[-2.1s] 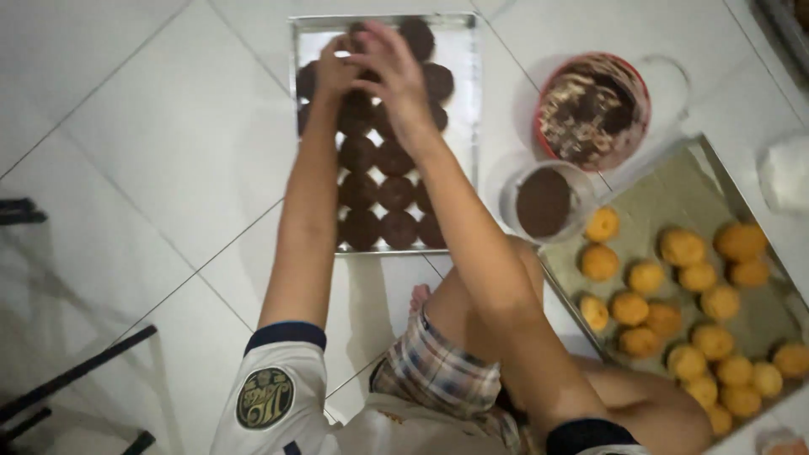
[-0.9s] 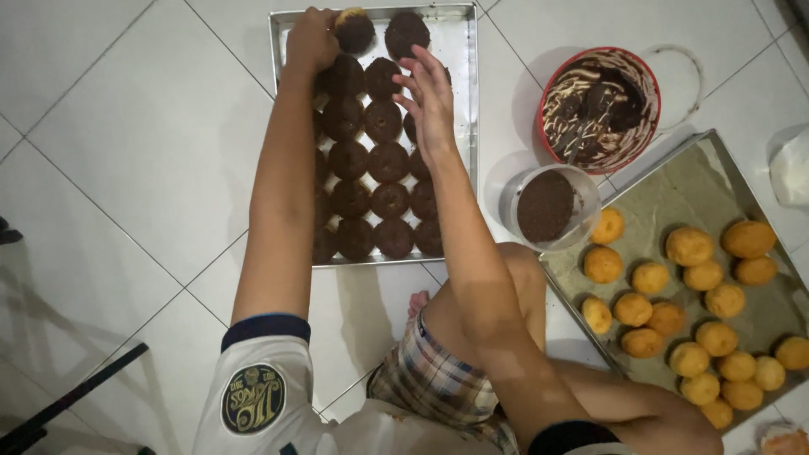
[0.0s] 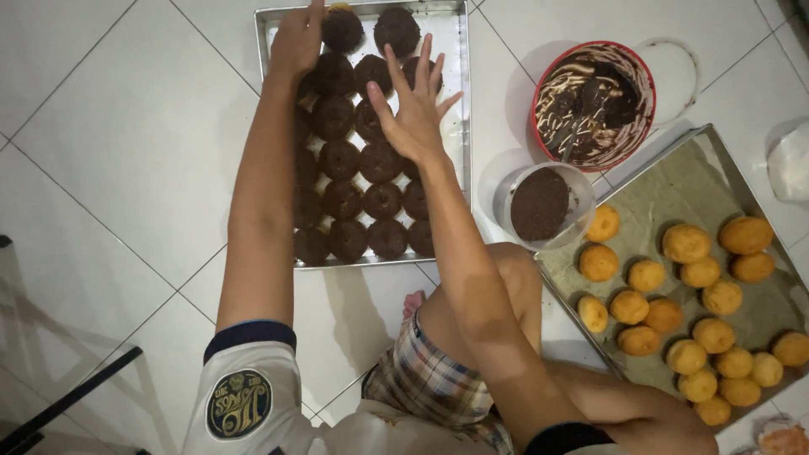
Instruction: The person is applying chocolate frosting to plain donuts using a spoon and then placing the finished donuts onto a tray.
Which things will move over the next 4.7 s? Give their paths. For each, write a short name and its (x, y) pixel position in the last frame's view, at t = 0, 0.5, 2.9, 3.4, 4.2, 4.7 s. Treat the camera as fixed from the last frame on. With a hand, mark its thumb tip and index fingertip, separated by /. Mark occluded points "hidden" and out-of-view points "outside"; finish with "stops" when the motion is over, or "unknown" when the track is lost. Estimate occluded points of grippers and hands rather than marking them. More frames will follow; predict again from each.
left hand: outside/(322, 34) outside/(314, 27) (381, 12)/(387, 2) (296, 157)/(308, 139) (323, 206)/(327, 186) (539, 251)/(552, 240)
right hand: (369, 84)/(388, 43) (405, 63)/(413, 39) (479, 71)/(472, 77) (474, 89)/(465, 92) (452, 127)/(439, 118) (600, 328)/(590, 307)

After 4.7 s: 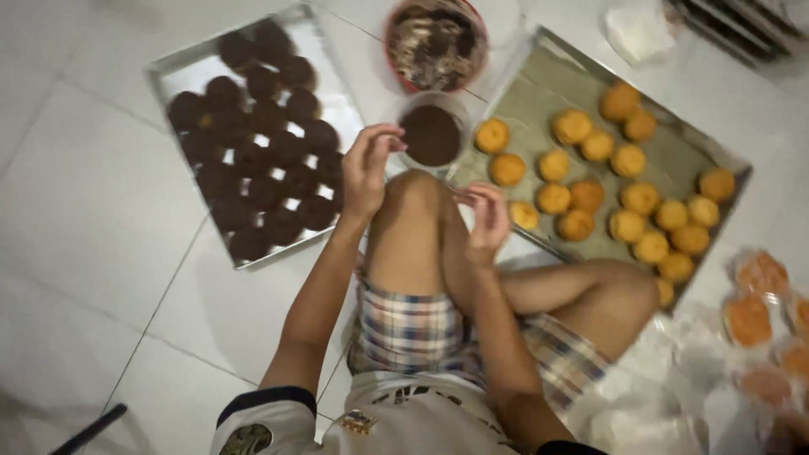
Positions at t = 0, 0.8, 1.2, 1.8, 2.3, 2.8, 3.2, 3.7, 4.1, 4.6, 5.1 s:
metal spoon: (429, 63) (441, 54) (434, 48) (434, 48) (436, 43) (429, 50) (476, 63) (589, 186) (608, 195) stops
small golden donut: (522, 215) (522, 215) (522, 215) (522, 215) (522, 215) (522, 215) (522, 215) (522, 215) (522, 215) (532, 205) (533, 186)
left hand: (380, 138)/(393, 130) (389, 42)/(378, 31) (380, 14)/(386, 20) (371, 15)/(374, 23) (369, 15)/(370, 25) (370, 19)/(370, 25) (382, 16)/(381, 15) (510, 138)/(507, 131) (529, 194)/(537, 179) (521, 215)/(530, 202) (529, 195)/(531, 173)
right hand: (481, 198)/(470, 187) (450, 59)/(452, 55) (439, 75)/(447, 85) (435, 74)/(444, 78) (451, 61)/(451, 61) (435, 65)/(439, 73) (490, 74)/(480, 78) (593, 211)/(588, 202) (603, 222)/(599, 215) stops

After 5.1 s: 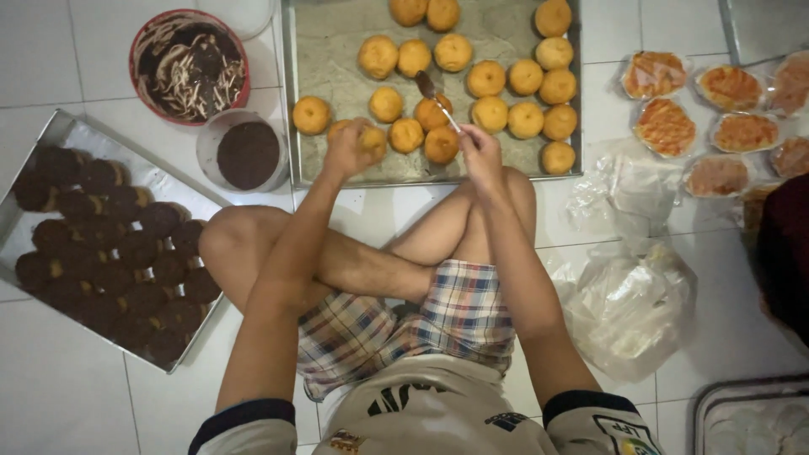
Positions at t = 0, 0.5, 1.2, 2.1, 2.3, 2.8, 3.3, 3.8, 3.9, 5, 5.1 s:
metal spoon: (442, 107) (442, 109) (434, 111) (405, 139) (397, 145) (404, 142) (405, 139) (403, 125) (392, 126) (383, 119) (379, 102)
golden donut: (311, 115) (313, 111) (333, 111) (347, 136) (344, 138) (341, 130) (336, 128) (337, 131) (337, 132) (326, 125) (310, 118)
left hand: (381, 148)/(371, 127) (324, 126)/(307, 93) (340, 110)/(328, 94) (315, 131)/(334, 105) (310, 133)/(334, 104) (311, 134)/(325, 100) (307, 132)/(319, 97) (311, 139)/(323, 100) (310, 139)/(324, 99) (299, 131)/(313, 93) (280, 127)/(292, 89)
right hand: (461, 132)/(457, 125) (461, 132)/(455, 125) (455, 135)/(446, 127) (438, 164)/(423, 156) (419, 164)/(408, 151) (437, 165)/(428, 158) (439, 153)/(427, 149) (435, 135)/(427, 135) (423, 138)/(418, 138) (417, 132)/(412, 132) (409, 113)/(402, 113)

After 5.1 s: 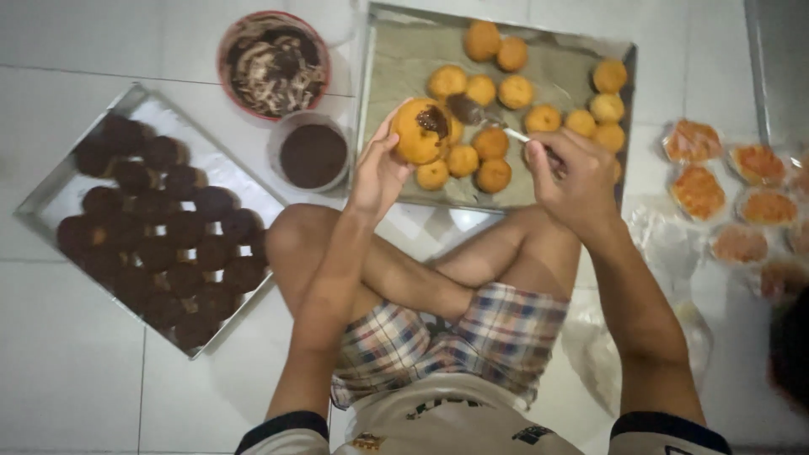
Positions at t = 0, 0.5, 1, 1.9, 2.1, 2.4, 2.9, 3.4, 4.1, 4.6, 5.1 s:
metal spoon: (503, 128) (321, 54) (302, 63) (317, 26) (317, 25) (322, 32) (321, 69) (311, 74) (435, 105) (523, 150) (512, 154)
golden donut: (420, 130) (219, 138) (218, 141) (215, 134) (215, 133) (215, 132) (216, 133) (218, 132) (367, 141) (460, 162) (441, 161)
left hand: (396, 134)/(408, 101) (204, 157)/(195, 121) (200, 151)/(200, 125) (197, 148)/(200, 121) (197, 147)/(201, 120) (197, 145)/(202, 118) (199, 145)/(202, 119) (202, 146)/(204, 118) (344, 151)/(351, 114) (429, 170)/(443, 131) (414, 170)/(431, 126)
right hand: (531, 142)/(522, 141) (344, 65)/(338, 58) (313, 64)/(308, 60) (339, 46)/(329, 28) (339, 45)/(332, 33) (340, 57)/(333, 41) (337, 66)/(348, 76) (323, 66)/(337, 78) (482, 120)/(461, 110) (561, 183)/(543, 167) (556, 187)/(537, 171)

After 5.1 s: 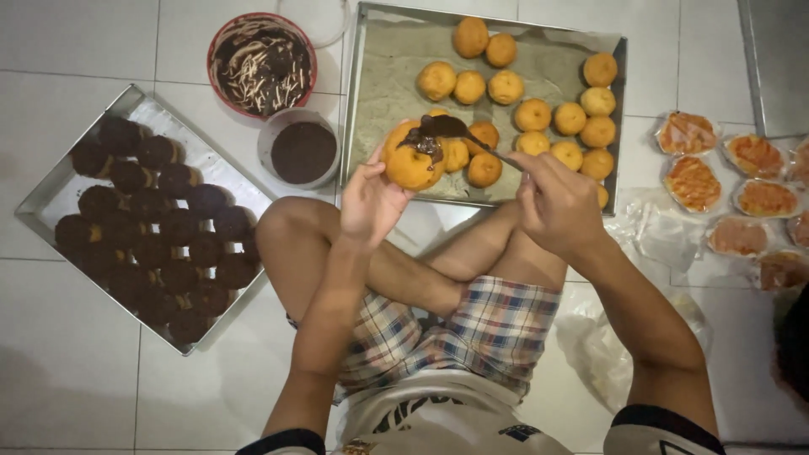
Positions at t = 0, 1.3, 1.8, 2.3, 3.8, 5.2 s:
metal spoon: (482, 144) (327, 61) (356, 54) (478, 138) (391, 44) (376, 71)
golden donut: (413, 154) (205, 152) (283, 143) (409, 152) (293, 144) (303, 139)
left hand: (386, 163)/(404, 120) (179, 171)/(185, 131) (263, 162)/(263, 119) (389, 165)/(394, 119) (276, 166)/(268, 130) (287, 154)/(282, 121)
right hand: (526, 176)/(506, 161) (350, 82)/(335, 69) (389, 69)/(374, 64) (513, 158)/(503, 148) (419, 76)/(405, 68) (406, 83)/(396, 87)

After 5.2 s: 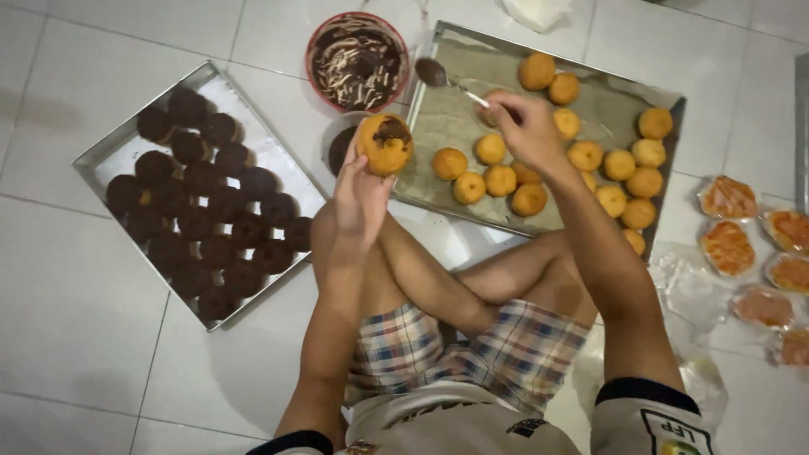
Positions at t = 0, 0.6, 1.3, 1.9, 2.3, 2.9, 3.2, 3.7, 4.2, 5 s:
metal spoon: (464, 91) (545, 183) (573, 198) (592, 190) (592, 192) (578, 214) (571, 223) (580, 221) (574, 225) (613, 224)
golden donut: (383, 144) (488, 172) (512, 189) (514, 191) (512, 186) (513, 193) (516, 184) (510, 180) (516, 180) (518, 179)
left hand: (367, 156)/(365, 123) (464, 181)/(466, 144) (489, 197)/(495, 157) (491, 198)/(499, 158) (485, 203)/(491, 158) (493, 216)/(486, 177) (493, 209)/(490, 168) (490, 201)/(484, 157) (492, 200)/(488, 156) (488, 191)/(493, 153)
right hand: (491, 108)/(479, 109) (580, 201)/(570, 195) (608, 213)/(601, 207) (626, 211)/(623, 206) (628, 220)/(622, 217) (610, 224)/(608, 224) (608, 233)/(599, 228) (620, 234)/(611, 228) (611, 239)/(601, 232) (638, 245)/(629, 238)

